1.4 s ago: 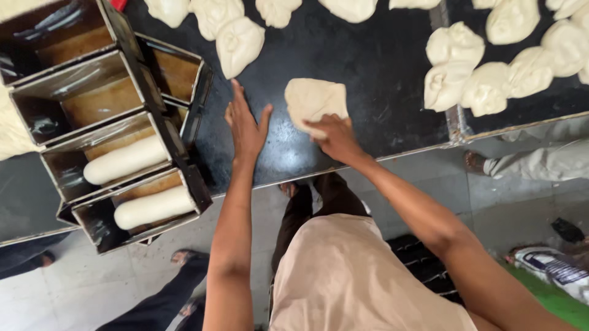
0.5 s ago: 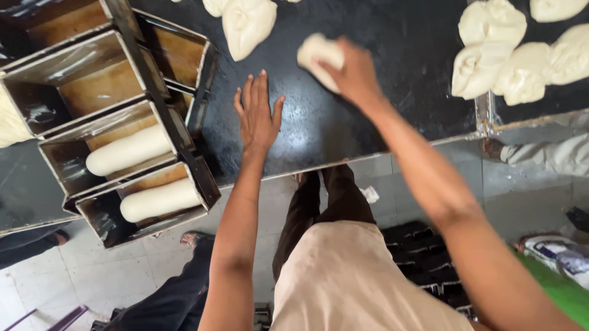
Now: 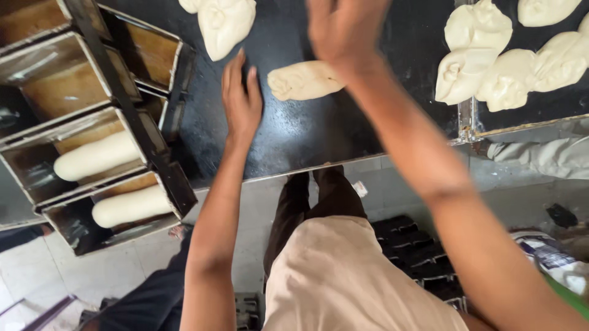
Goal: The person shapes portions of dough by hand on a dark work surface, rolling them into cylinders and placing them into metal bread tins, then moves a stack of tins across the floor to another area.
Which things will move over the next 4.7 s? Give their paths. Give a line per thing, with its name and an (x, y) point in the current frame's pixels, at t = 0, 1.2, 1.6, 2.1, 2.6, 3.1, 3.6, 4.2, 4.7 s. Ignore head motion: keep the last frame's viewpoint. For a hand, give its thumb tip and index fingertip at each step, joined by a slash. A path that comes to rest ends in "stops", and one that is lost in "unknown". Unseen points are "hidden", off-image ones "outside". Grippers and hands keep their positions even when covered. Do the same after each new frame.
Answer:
pale dough portion: (308, 80) (319, 80) (315, 69) (320, 105) (316, 70) (326, 58) (321, 75) stops
left hand: (256, 72)/(243, 52) (324, 138)/(319, 86) (314, 99)/(310, 54) (319, 97)/(308, 71) (283, 27)/(276, 0) (273, 76)/(262, 60) (301, 80)/(285, 41) (316, 28)/outside (284, 37)/outside

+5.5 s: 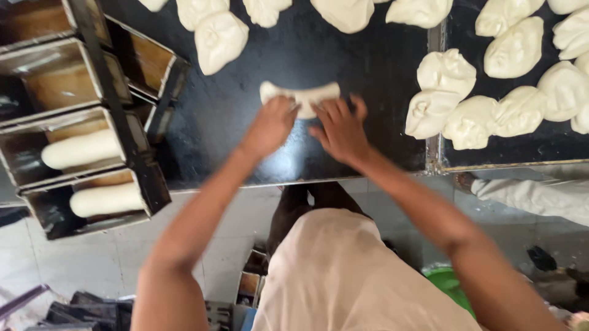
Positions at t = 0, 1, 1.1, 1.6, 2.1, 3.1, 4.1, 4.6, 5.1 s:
pale dough portion: (301, 98) (303, 118) (302, 110) (298, 108) (296, 67) (292, 101) (300, 110) (294, 82) (285, 63)
left hand: (292, 119)/(297, 104) (312, 129)/(307, 103) (311, 125)/(308, 99) (303, 130)/(298, 102) (300, 53)/(297, 50) (279, 102)/(260, 101) (306, 134)/(295, 99) (303, 84)/(297, 60) (269, 62)/(267, 38)
right hand: (309, 127)/(313, 100) (295, 148)/(321, 109) (291, 146)/(321, 107) (289, 155)/(313, 109) (285, 56)/(307, 46) (305, 101)/(325, 88) (298, 137)/(322, 89) unknown

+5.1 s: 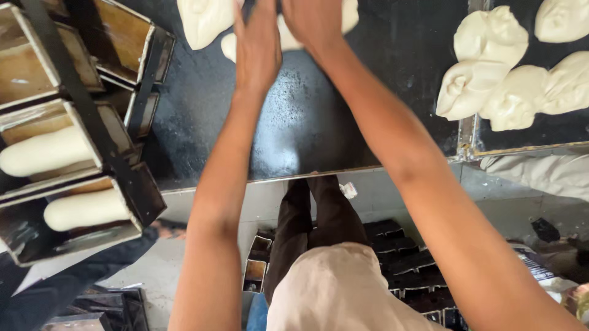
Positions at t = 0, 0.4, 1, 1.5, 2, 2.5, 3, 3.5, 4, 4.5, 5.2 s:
pale dough portion: (290, 30) (294, 53) (305, 53) (286, 53) outside (3, 73) stops
pale dough portion: (207, 18) (207, 18) (207, 18) (207, 18) (207, 18) (218, 6) (236, 92) (316, 38) (325, 54) (361, 48) (305, 67)
left hand: (271, 30)/outside (310, 50)/(311, 19) (268, 62)/(253, 37) (251, 65)/(230, 60) outside (130, 162)/(127, 153) (182, 92)/(223, 68) (296, 40)/(304, 17) (295, 45)/(310, 29) (324, 36)/(336, 32) (227, 84)/(186, 56)
right hand: (287, 1)/(295, 6) (290, 79)/(296, 3) outside (305, 38)/(310, 12) outside (244, 19)/(250, 10) (275, 146)/(266, 133) (347, 29)/(317, 14) (359, 35)/(330, 41) (360, 67)/(394, 19) (308, 84)/(304, 60)

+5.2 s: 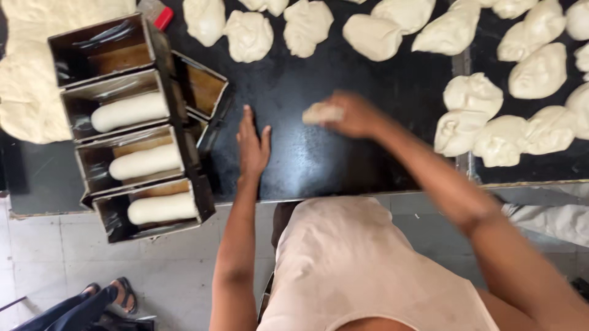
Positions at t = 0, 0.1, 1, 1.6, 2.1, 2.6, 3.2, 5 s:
pale dough portion: (324, 114) (329, 85) (326, 88) (323, 89) (320, 112) (312, 117) (312, 114) (316, 108)
left hand: (264, 124)/(238, 104) (269, 127)/(248, 106) (269, 124)/(257, 108) (270, 125)/(253, 107) (269, 123)/(253, 104) (259, 108)/(247, 93) (305, 80)/(291, 63) (313, 80)/(298, 67)
right hand: (326, 126)/(323, 109) (326, 70)/(328, 52) (374, 56)/(386, 52) (305, 84)/(318, 73) (306, 115)/(312, 104) (297, 53)/(301, 50) (308, 69)/(306, 50) (316, 78)/(318, 58)

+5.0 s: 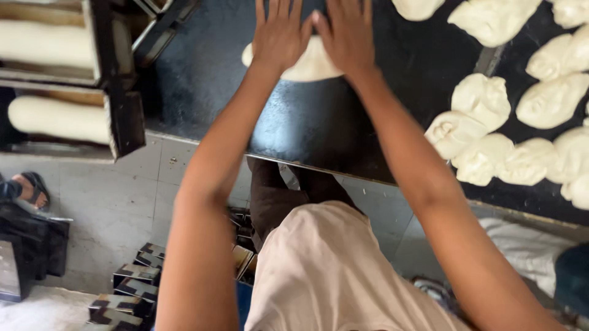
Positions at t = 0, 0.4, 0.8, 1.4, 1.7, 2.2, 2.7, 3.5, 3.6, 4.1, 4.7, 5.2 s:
pale dough portion: (304, 58) (304, 43) (313, 47) (325, 53) (324, 57) (322, 53) (320, 50) (320, 66) (320, 68) (317, 64) (321, 61) (325, 20)
left hand: (311, 18)/outside outside (257, 16)/outside (285, 41)/(267, 5) (301, 63)/(325, 34) (344, 10)/outside outside (307, 100)/(313, 80) (305, 105)/(310, 83) (320, 78)/(318, 53) (314, 77)/(321, 42) (334, 28)/(341, 4)
right hand: (315, 18)/outside outside (367, 10)/outside (368, 54)/(375, 48) (341, 57)/(342, 52) (330, 18)/outside outside (306, 114)/(321, 80) (302, 118)/(319, 85) (301, 90)/(336, 51) (294, 109)/(339, 57) (302, 36)/outside

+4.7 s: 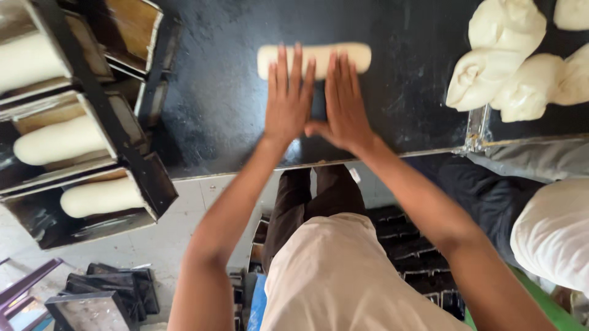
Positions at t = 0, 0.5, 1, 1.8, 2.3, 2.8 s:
pale dough portion: (314, 61) (305, 18) (292, 52) (273, 102) (258, 47) (264, 25)
left hand: (313, 78)/(308, 42) (317, 20)/outside (264, 67)/(227, 47) (270, 111)/(228, 87) (279, 20)/(271, 14) (240, 18)/outside
right hand: (303, 119)/(330, 51) (287, 46)/outside unknown

